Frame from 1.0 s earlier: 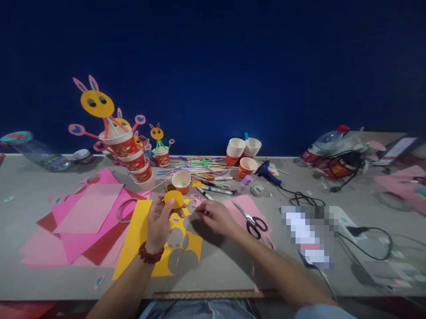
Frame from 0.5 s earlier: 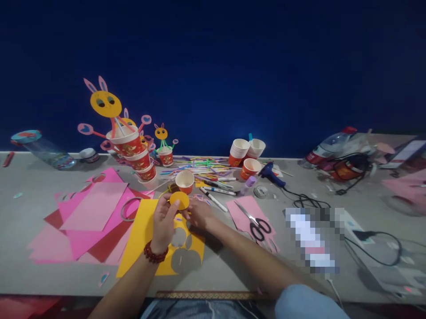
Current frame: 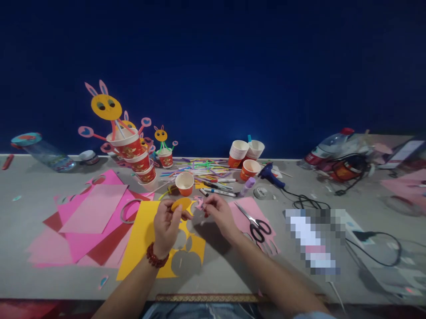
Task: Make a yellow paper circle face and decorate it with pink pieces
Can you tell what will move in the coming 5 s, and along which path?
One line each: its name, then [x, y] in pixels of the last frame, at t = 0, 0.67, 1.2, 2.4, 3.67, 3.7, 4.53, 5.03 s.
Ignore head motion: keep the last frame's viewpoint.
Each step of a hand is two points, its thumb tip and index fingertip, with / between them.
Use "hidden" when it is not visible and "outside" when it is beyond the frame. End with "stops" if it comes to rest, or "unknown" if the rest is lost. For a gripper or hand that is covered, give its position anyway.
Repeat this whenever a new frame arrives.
yellow paper circle face: [182, 206] [204, 215] [209, 224] [208, 223] [207, 222] [207, 222] [176, 197] [175, 198]
small pink paper ear: [202, 206] [211, 210] [219, 214] [216, 212] [215, 215] [215, 216] [178, 222] hidden
left hand: [179, 206]/[177, 205] [200, 215]/[198, 214] [207, 223]/[199, 218] [207, 222]/[200, 208] [206, 221]/[200, 208] [206, 221]/[200, 209] [175, 198]/[174, 199] [172, 198]/[171, 199]
right hand: [203, 205]/[203, 207] [214, 223]/[219, 223] [221, 211]/[224, 212] [216, 213]/[217, 210] [213, 214]/[216, 206] [213, 214]/[216, 206] [204, 218]/[203, 221] [180, 221]/[177, 221]

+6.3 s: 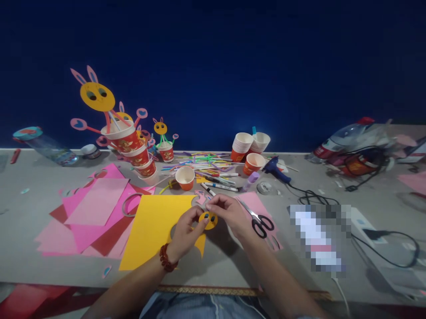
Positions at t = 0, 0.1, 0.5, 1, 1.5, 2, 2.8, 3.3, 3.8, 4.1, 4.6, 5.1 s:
yellow paper circle face: [208, 220] [208, 220] [207, 219] [207, 218] [205, 217] [205, 217] [206, 218] [206, 218] [203, 215] [203, 215] [201, 216] [194, 216]
small pink paper ear: [206, 208] [205, 208] [204, 208] [204, 207] [201, 206] [201, 206] [203, 207] [203, 207] [200, 205] [199, 203] [197, 204] [191, 205]
small pink paper ear: hidden hidden hidden hidden hidden hidden hidden hidden hidden [209, 205] [208, 205] [202, 210]
left hand: [207, 218]/[203, 224] [207, 217]/[203, 224] [206, 216]/[200, 222] [206, 216]/[200, 222] [204, 214]/[200, 220] [204, 214]/[200, 220] [205, 215]/[201, 222] [206, 215]/[201, 221] [204, 213]/[199, 219] [203, 213]/[198, 218] [202, 212]/[197, 217] [201, 212]/[200, 210]
right hand: [207, 206]/[210, 207] [206, 206]/[210, 208] [206, 206]/[210, 208] [207, 205]/[208, 206] [203, 212]/[205, 205] [202, 209]/[206, 211] [203, 210]/[208, 211] [203, 210]/[208, 211] [203, 210]/[204, 205] [212, 203]/[214, 202] [208, 211]/[211, 205] [200, 219]/[206, 218]

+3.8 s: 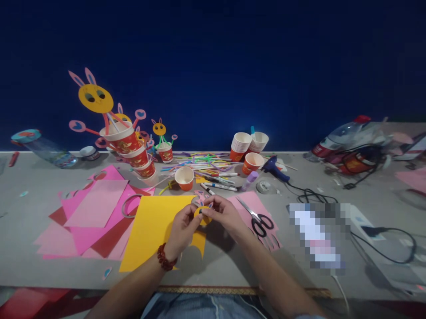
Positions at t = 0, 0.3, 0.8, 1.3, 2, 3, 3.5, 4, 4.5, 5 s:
yellow paper circle face: [203, 215] [202, 215] [200, 216] [194, 216] [196, 218] [194, 215] [199, 212] [201, 213] [201, 213] [202, 210]
small pink paper ear: [200, 205] [199, 203] [196, 203] [191, 205] [195, 206] [192, 204] [197, 200] [198, 200] [197, 202] [199, 198]
small pink paper ear: hidden [209, 204] [207, 205] [202, 210] [205, 211] [203, 207] [206, 203] [207, 202] [207, 203] [208, 199]
left hand: [203, 213]/[199, 219] [202, 213]/[198, 218] [201, 212]/[196, 217] [201, 212]/[200, 210] [204, 215]/[203, 217] [201, 211]/[200, 210] [202, 213]/[198, 199] [192, 204]/[193, 204] [193, 206]/[194, 208] [189, 201]/[188, 205]
right hand: [203, 210]/[204, 205] [211, 203]/[214, 202] [207, 210]/[211, 205] [200, 219]/[206, 217] [207, 211]/[210, 207] [203, 218]/[205, 201] [206, 212]/[209, 201] [208, 213]/[211, 200] [207, 213]/[209, 200] [210, 210]/[212, 199]

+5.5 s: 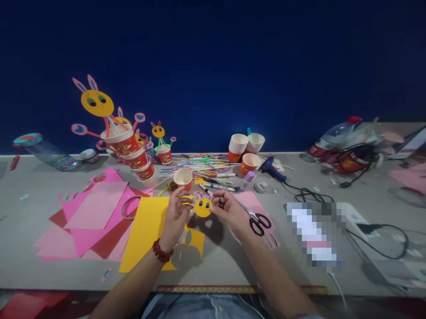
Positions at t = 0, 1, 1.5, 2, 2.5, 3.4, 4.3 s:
yellow paper circle face: [203, 207] [199, 218] [201, 219] [200, 220] [197, 213] [201, 207] [207, 205]
small pink paper ear: [210, 197] hidden hidden hidden [203, 207] [209, 197] [213, 193]
left hand: [191, 203]/[187, 194] [202, 214]/[202, 216] [205, 220]/[206, 221] [205, 221]/[206, 223] [196, 208]/[194, 208] [184, 200]/[184, 216] [196, 207]/[196, 206]
right hand: [210, 207]/[213, 196] [204, 214]/[206, 202] [206, 217]/[206, 204] [211, 217]/[207, 205] [202, 219]/[204, 204] [206, 210]/[212, 207] [212, 207]/[216, 204]

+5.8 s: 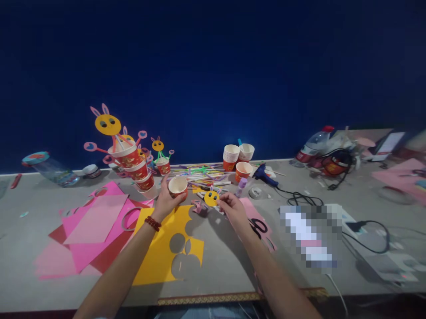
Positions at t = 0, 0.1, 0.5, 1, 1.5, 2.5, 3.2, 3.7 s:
yellow paper circle face: [212, 198] [209, 200] [188, 196] [204, 203] [201, 209] stops
small pink paper ear: [212, 188] [208, 190] [185, 187] [200, 194] [195, 203] stops
small pink paper ear: [219, 191] [215, 193] [193, 187] [210, 194] [205, 200] stops
red paper cup: [178, 188] [172, 191] [153, 198] [162, 200] [171, 201] [179, 194] stops
thin plastic straw: hidden hidden hidden hidden hidden hidden [198, 172] [213, 178]
left hand: [184, 193]/[169, 173] [178, 194]/[161, 174] [156, 199]/[138, 182] unknown
right hand: [217, 200]/[220, 201] [214, 201]/[216, 203] [193, 197]/[194, 196] [211, 203]/[211, 203] [210, 202]/[211, 205] [204, 176]/[202, 176] [203, 173]/[201, 172] [206, 171]/[205, 172]

